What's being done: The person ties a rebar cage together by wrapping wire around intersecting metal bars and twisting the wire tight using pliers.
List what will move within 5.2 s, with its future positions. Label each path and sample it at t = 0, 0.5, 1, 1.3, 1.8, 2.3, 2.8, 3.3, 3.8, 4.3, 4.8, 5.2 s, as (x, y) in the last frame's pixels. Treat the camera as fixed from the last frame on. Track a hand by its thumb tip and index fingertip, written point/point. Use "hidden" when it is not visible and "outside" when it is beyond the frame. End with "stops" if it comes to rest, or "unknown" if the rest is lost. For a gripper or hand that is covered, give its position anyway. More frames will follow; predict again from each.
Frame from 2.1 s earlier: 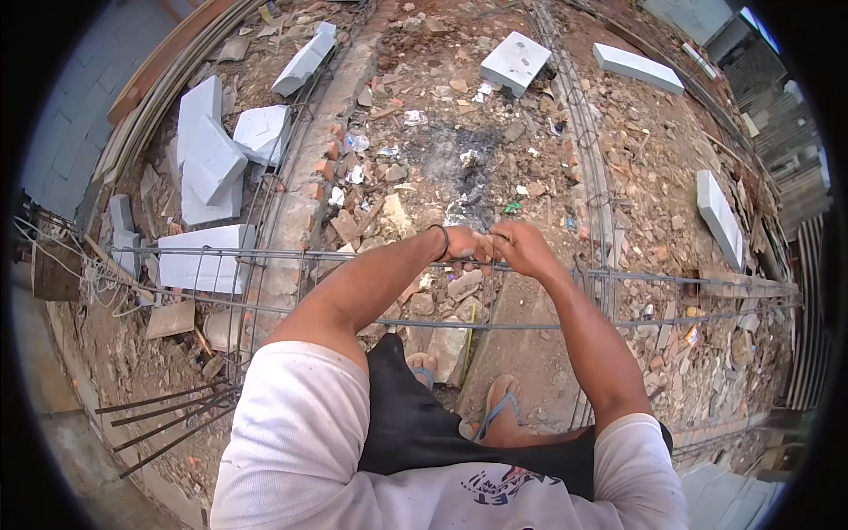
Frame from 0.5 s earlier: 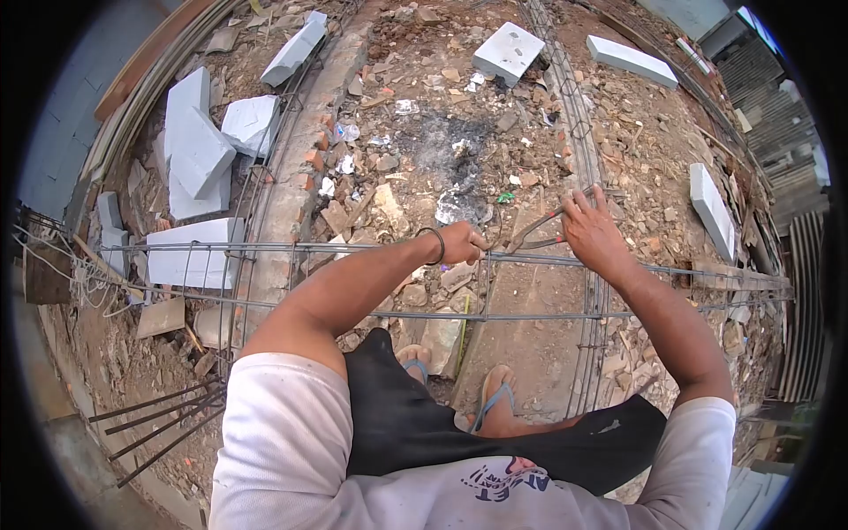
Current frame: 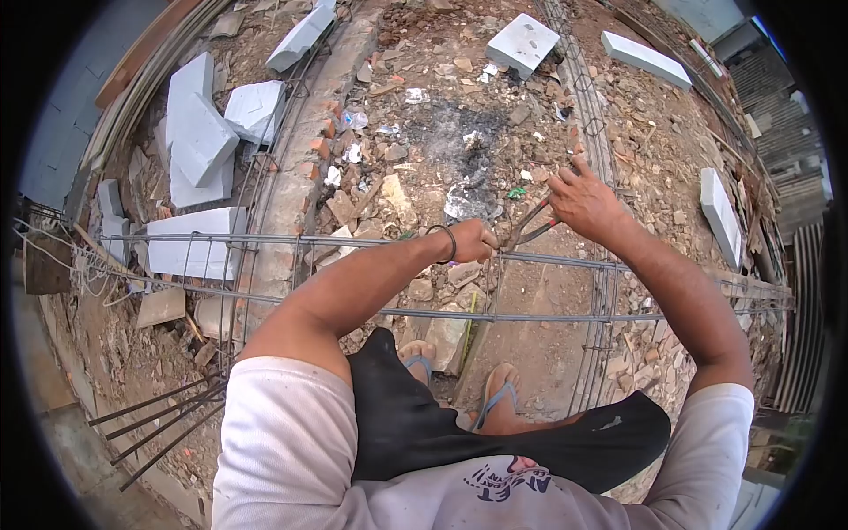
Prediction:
metal pliers: (530, 225) (551, 214) (569, 216) (542, 219) (526, 225) (560, 203) (571, 221) (553, 224) (540, 243) (563, 280) (500, 274) (319, 335)
left hand: (493, 254)/(492, 255) (557, 244)/(549, 236) (569, 244)/(556, 235) (570, 229)/(562, 224) (568, 222)/(559, 223) (567, 232)/(560, 228) (574, 247)/(562, 213) (554, 230)/(514, 207) (479, 231)/(525, 227) (487, 271)/(518, 240) (361, 283)/(428, 250) (243, 318)/(272, 325)
right hand: (561, 208)/(566, 205) (577, 239)/(573, 215) (601, 237)/(601, 229) (573, 183)/(565, 169) (567, 195)/(550, 173) (567, 203)/(560, 188) (583, 212)/(590, 207) (587, 239)/(584, 228) (568, 237)/(558, 266) (601, 289)/(592, 289) (560, 267)/(559, 257) (340, 326)/(362, 320)

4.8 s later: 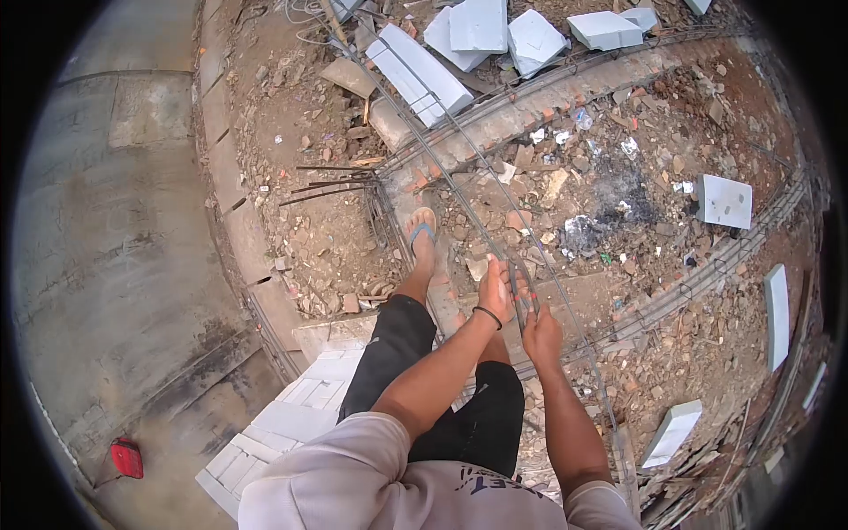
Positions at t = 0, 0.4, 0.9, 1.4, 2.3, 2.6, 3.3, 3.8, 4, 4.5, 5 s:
metal pliers: (521, 294) (466, 249) (492, 224) (497, 229) stops
thin tie wire: hidden hidden hidden hidden hidden (500, 130) (481, 183) (569, 245) (589, 260) (579, 318) (514, 218)
left hand: (491, 256)/(516, 266) (446, 216)/(452, 225) (391, 205)/(395, 211) (422, 241)/(429, 245) (416, 213)/(425, 217) (413, 195)/(422, 200) (478, 199)/(486, 206) (561, 246)/(572, 252) (580, 260)/(589, 269) (558, 314)/(552, 303) (488, 250)/(476, 244)
right hand: (535, 313)/(541, 310) (473, 254)/(479, 256) (494, 224)/(493, 235) (518, 200)/(521, 207) (509, 168)/(513, 169) (499, 133)/(503, 136) (487, 181)/(487, 172) (591, 242)/(593, 211) (605, 272)/(601, 251) (597, 355)/(598, 352) (584, 216)/(582, 214)

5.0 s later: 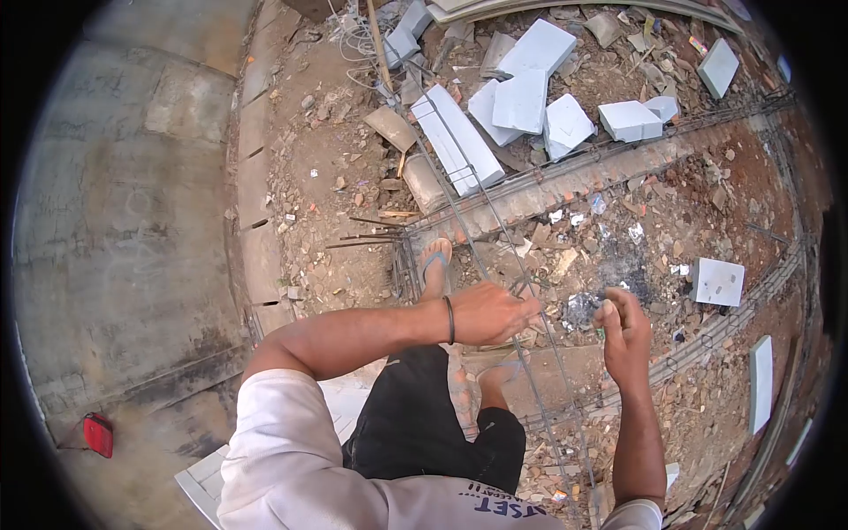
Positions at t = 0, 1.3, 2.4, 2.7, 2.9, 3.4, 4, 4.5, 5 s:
thin tie wire: (546, 307) (432, 181) stops
left hand: (525, 329)/(516, 323) (440, 170)/(436, 170) (437, 172)/(434, 174) (445, 171)/(437, 173) (444, 176)/(437, 175) (437, 176)/(438, 175) stops
right hand: (595, 312)/(594, 309) (421, 187)/(416, 191) (432, 177)/(425, 177) (431, 177)/(426, 178) (433, 182)/(428, 183) (447, 179)/(448, 182) (439, 181)/(440, 184) (429, 177)/(428, 179) (433, 185)/(435, 189)

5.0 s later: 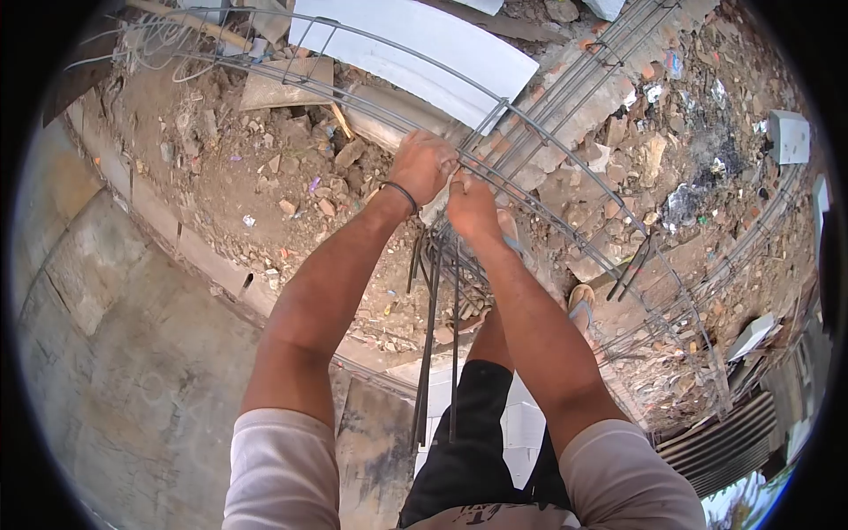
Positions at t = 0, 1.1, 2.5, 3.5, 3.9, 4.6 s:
metal pliers: (631, 269) (571, 287) (472, 220) (500, 225) (469, 241) (482, 242)
left hand: (447, 163)/(453, 161) (458, 153)/(449, 151) (453, 176)/(440, 188) (495, 204)/(488, 206) (484, 182)/(489, 198) (485, 182)/(486, 195)
right hand: (453, 177)/(458, 177) (562, 285)/(561, 280) (468, 259)/(485, 236) (501, 243)/(514, 225) (460, 255)/(453, 261) (469, 267)/(491, 252)

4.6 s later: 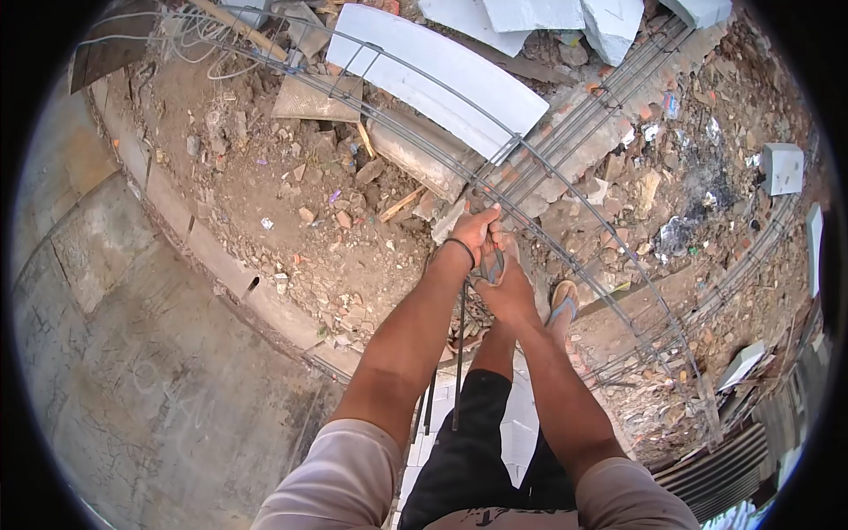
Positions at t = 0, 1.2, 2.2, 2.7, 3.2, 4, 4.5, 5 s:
metal pliers: (492, 254) (492, 270) (616, 317) (638, 299) hidden hidden (638, 260) (638, 260)
thin tie wire: hidden hidden hidden hidden (496, 146) (524, 133) stops
left hand: (497, 205)/(496, 217) (492, 200)/(490, 214) (548, 260)/(541, 246) (547, 227)/(548, 229) (493, 148)/(496, 147) (505, 140)/(503, 145) (514, 134)/(506, 143) (509, 142)/(508, 146)
right hand: (478, 276)/(497, 265) (480, 271)/(478, 272) (582, 318)/(576, 312) (602, 309)/(613, 308) (600, 186)/(602, 177) (536, 122)/(538, 129) (534, 152)/(531, 156) (539, 136)/(535, 140)

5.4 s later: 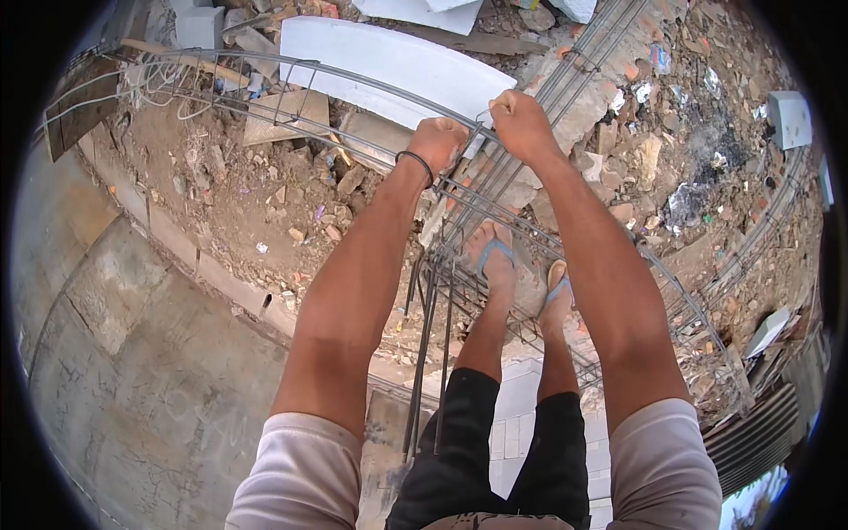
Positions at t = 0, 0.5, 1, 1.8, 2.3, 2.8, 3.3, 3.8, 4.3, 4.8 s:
thin tie wire: (482, 119) (488, 126) (514, 127) (490, 113) (497, 123) (472, 113) (482, 124) (490, 119) stops
left hand: (467, 133)/(464, 140) (476, 114)/(470, 122) (491, 119)/(476, 121) (485, 118)/(474, 122) (495, 110)/(476, 118) (464, 101)/(478, 113) (485, 109)/(487, 121) (486, 111)/(487, 118) (485, 109)/(488, 117) (486, 108)/(482, 113)
right hand: (495, 102)/(499, 113) (490, 144)/(487, 150) (529, 126)/(530, 129) (503, 113)/(495, 84) (493, 139)/(502, 103) (479, 112)/(488, 102) (489, 124)/(511, 105) (624, 229)/(650, 210) (612, 275)/(632, 269) (617, 274)/(621, 265)

